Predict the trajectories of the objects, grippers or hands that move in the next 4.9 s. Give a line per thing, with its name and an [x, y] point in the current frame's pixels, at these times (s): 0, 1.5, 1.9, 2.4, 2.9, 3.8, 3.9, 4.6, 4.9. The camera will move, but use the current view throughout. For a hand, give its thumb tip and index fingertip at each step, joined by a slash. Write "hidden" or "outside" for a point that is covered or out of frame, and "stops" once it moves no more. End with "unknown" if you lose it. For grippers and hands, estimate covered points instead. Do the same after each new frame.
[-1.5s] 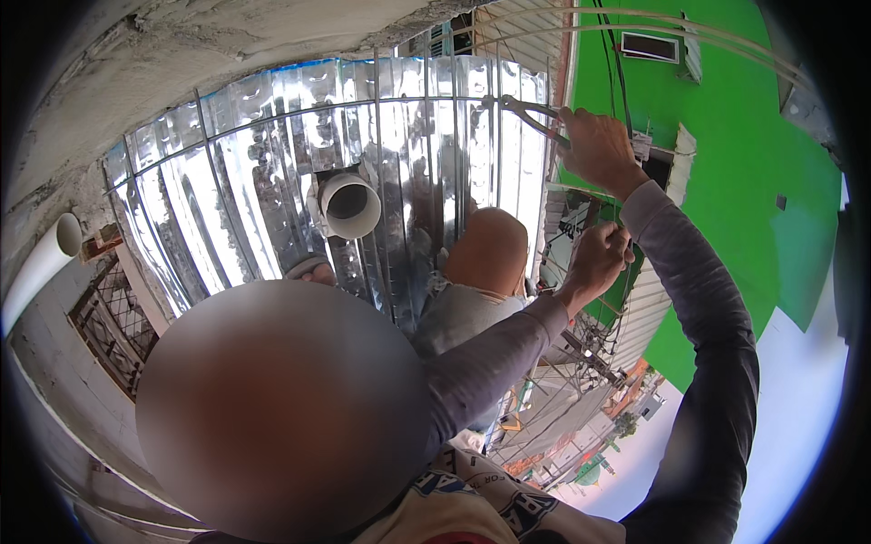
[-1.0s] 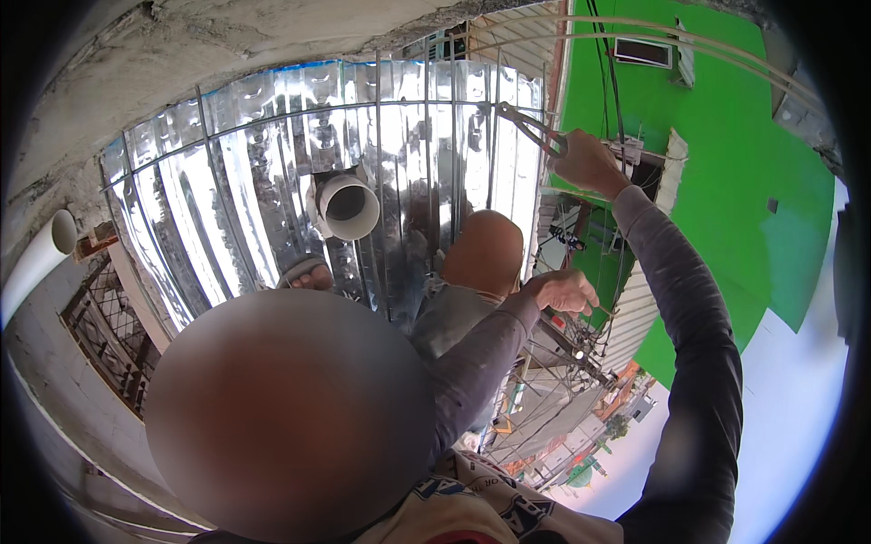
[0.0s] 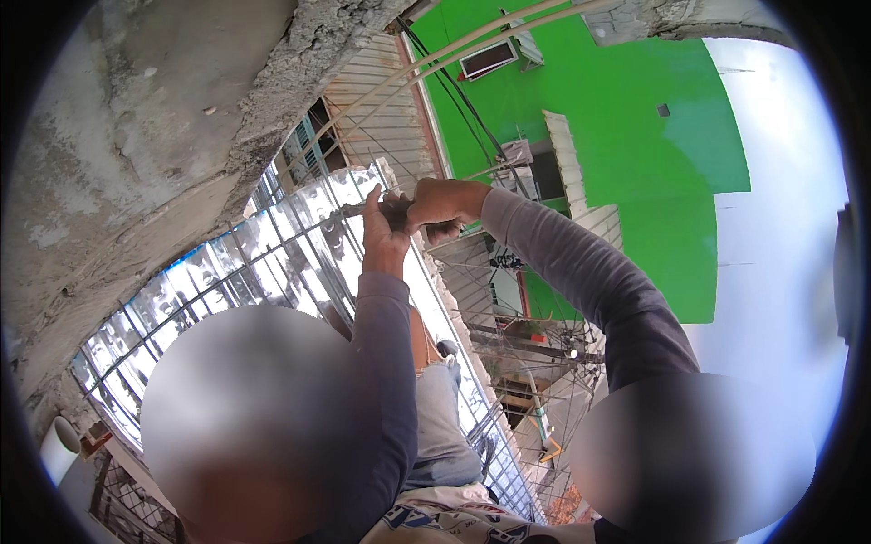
metal pincers with red-banded handles: [381, 208] [361, 214] [369, 217] [361, 212] [374, 218] [380, 221] [381, 222] [390, 248] [385, 252]
left hand: [371, 183]/[381, 194] [385, 183]/[396, 189] [381, 183]/[394, 191] [377, 181]/[395, 195] [371, 184]/[390, 185] [372, 189]/[387, 197] [373, 189]/[386, 197] [366, 213]/[390, 217] [348, 214]/[373, 214]
right hand: [408, 226]/[420, 229] [435, 231]/[442, 226] [438, 219]/[434, 212] [441, 224]/[433, 201] [427, 221]/[433, 215] [432, 237]/[435, 230] [431, 238]/[434, 230] [439, 296]/[445, 279] [464, 316]/[456, 313]

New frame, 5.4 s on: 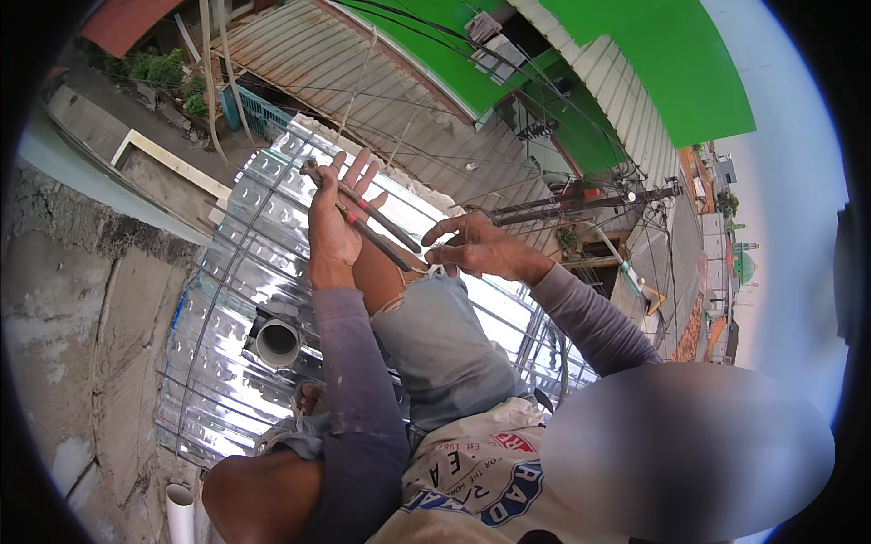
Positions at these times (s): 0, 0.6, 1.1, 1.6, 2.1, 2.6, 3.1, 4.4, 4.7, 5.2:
metal pincers with red-banded handles: [361, 214] [449, 260] [346, 255] [252, 332] [243, 347] [233, 364] stops
thin tie wire: hidden [472, 215] [467, 245] [416, 270] [411, 284] [385, 243] [380, 131] hidden hidden hidden
left hand: [321, 168]/[344, 158] [442, 222]/[450, 230] [337, 214]/[348, 219] [236, 322]/[243, 328] [213, 324]/[207, 334] [293, 163]/[328, 160] [374, 43]/[403, 68] [299, 307]/[296, 296] stops
right hand: [434, 252]/[435, 254] [466, 220]/[461, 234] [472, 248]/[466, 256] [420, 273]/[413, 272] [418, 284]/[422, 297] [397, 258]/[385, 254] [401, 159]/[368, 163] [435, 267]/[437, 262] stops

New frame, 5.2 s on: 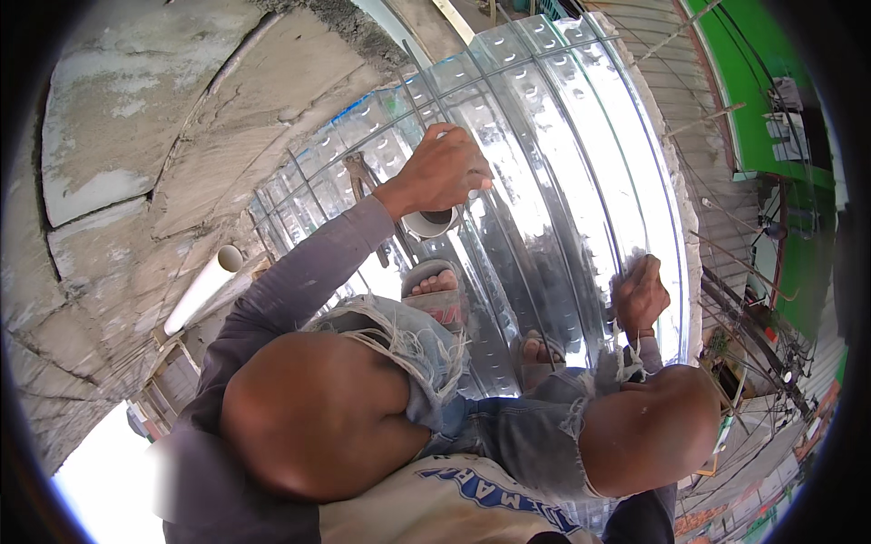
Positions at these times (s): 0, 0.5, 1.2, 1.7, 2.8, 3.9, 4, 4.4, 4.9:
thin tie wire: hidden hidden hidden hidden [561, 174] [508, 103] [492, 91] [486, 83] [491, 84]
left hand: [484, 187]/[481, 181] [462, 157]/[464, 142] [515, 130]/[508, 141] [505, 134]/[498, 148] [530, 127]/[553, 139] [494, 106]/[478, 105] [482, 96]/[460, 90] [475, 79]/[461, 80] [481, 86]/[481, 80]
right hand: [631, 269]/[639, 264] [631, 266]/[637, 263] [622, 268]/[638, 262] [626, 266]/[639, 259] [583, 180]/[580, 203] [536, 123]/[532, 113] [522, 108]/[513, 98] [508, 96]/[494, 85] [504, 93]/[512, 106]

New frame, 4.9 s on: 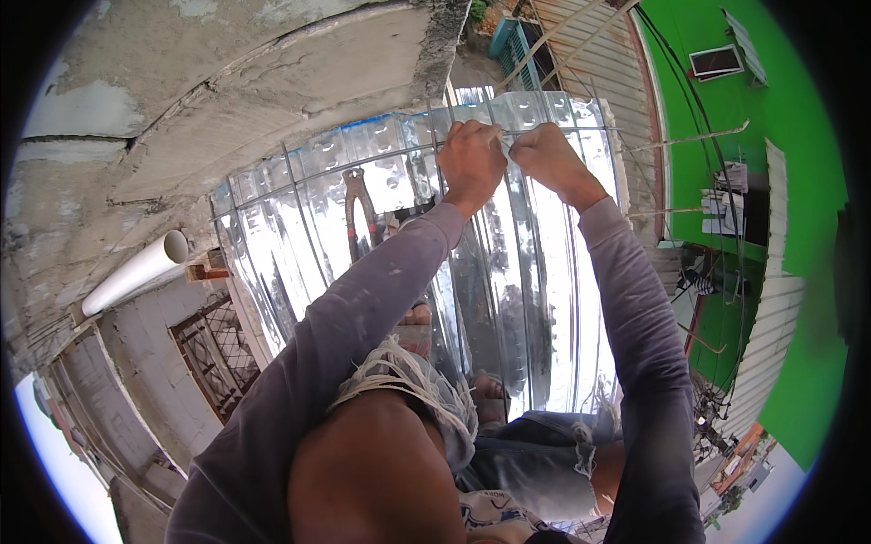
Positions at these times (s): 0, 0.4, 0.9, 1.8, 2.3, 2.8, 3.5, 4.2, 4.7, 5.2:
metal pincers with red-banded handles: [359, 209] [359, 209] [359, 209] [359, 209] [359, 209] [359, 209] [369, 255] [380, 270] [566, 185] [539, 127]
thin tie wire: [508, 140] [486, 121] [485, 116] [507, 132] hidden hidden hidden hidden hidden hidden
left hand: [497, 139]/[497, 133] [489, 141]/[480, 120] [504, 149]/[490, 132] [494, 138]/[490, 136] [504, 127]/[500, 119] [494, 147]/[499, 131] [491, 131]/[500, 129] [481, 145]/[496, 133] [483, 148]/[486, 145] [492, 148]/[497, 144]
right hand: [519, 152]/[521, 166] [497, 126]/[507, 127] [492, 107]/[500, 103] [523, 124]/[521, 124] [481, 189]/[471, 183] [478, 210]/[466, 215] [375, 290]/[383, 278] [386, 310]/[388, 304] [566, 209]/[565, 211] [574, 133]/[547, 119]

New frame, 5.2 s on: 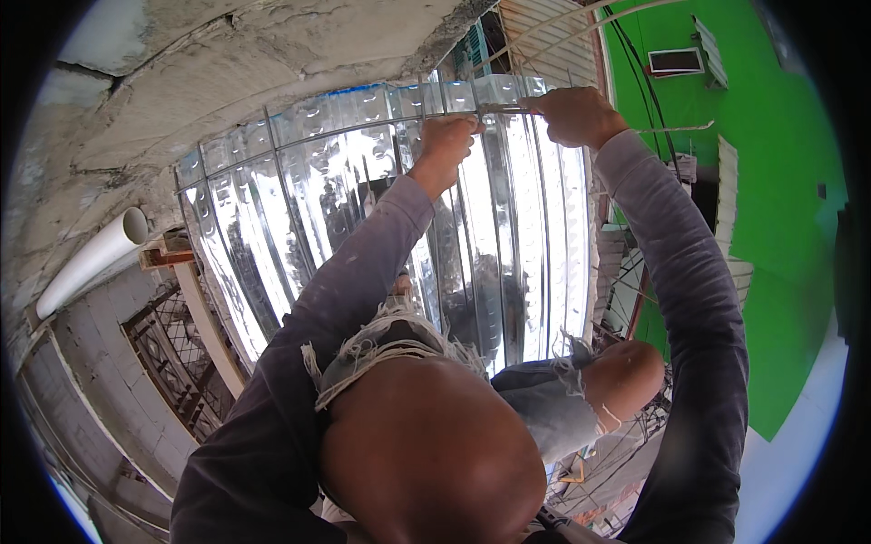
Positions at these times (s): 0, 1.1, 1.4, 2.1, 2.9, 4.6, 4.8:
metal pincers with red-banded handles: [520, 109] [516, 109] [527, 114] [537, 107] [520, 115] [524, 110] [528, 112]
left hand: [474, 124]/[478, 122] [552, 156]/[558, 150] [561, 173]/[563, 168] [692, 117]/[683, 156] [253, 305]/[257, 300] [278, 243]/[245, 249] [279, 241]/[246, 247]
right hand: [555, 117]/[528, 102] [547, 110]/[544, 92] [546, 116]/[565, 105] [569, 103]/[566, 92] [564, 141]/[577, 129] [564, 114]/[559, 92] [561, 111]/[570, 104]

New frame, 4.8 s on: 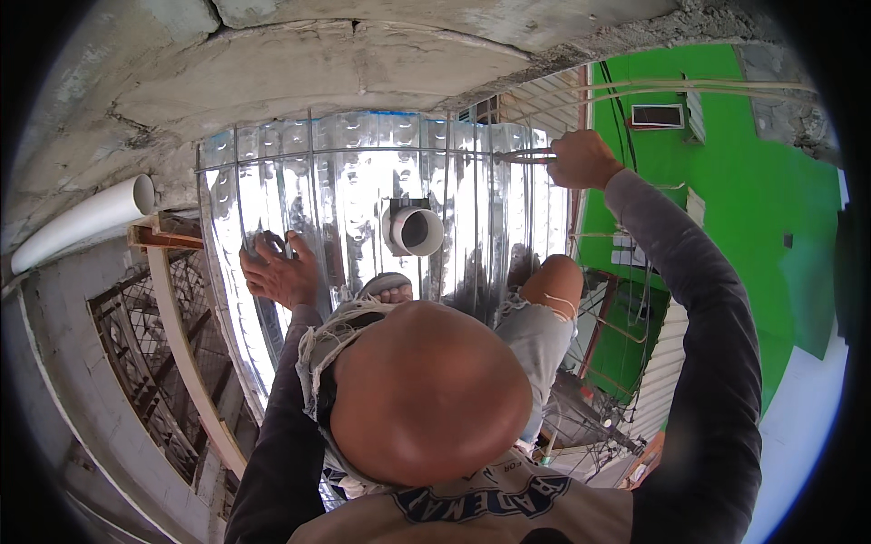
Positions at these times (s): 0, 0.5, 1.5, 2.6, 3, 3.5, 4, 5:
metal pincers with red-banded handles: [529, 156] [524, 159] [527, 158] [410, 209] [319, 195] [276, 234] [325, 257] [336, 253]
thin tie wire: hidden hidden hidden [437, 281] [463, 304] [452, 317] [465, 321] [438, 270]
left hand: [290, 236]/[255, 237] [288, 235]/[256, 235] [289, 235]/[258, 237] [380, 152]/[399, 166] [267, 157]/[292, 150] [222, 212]/[244, 206] [278, 248]/[296, 256] [459, 167]/[476, 210]
right hand: [558, 161]/[565, 155] [556, 172]/[557, 175] [564, 171]/[562, 155] [450, 297]/[430, 283] [481, 295]/[465, 305] [467, 315]/[454, 327] [491, 321]/[479, 329] [438, 288]/[421, 296]

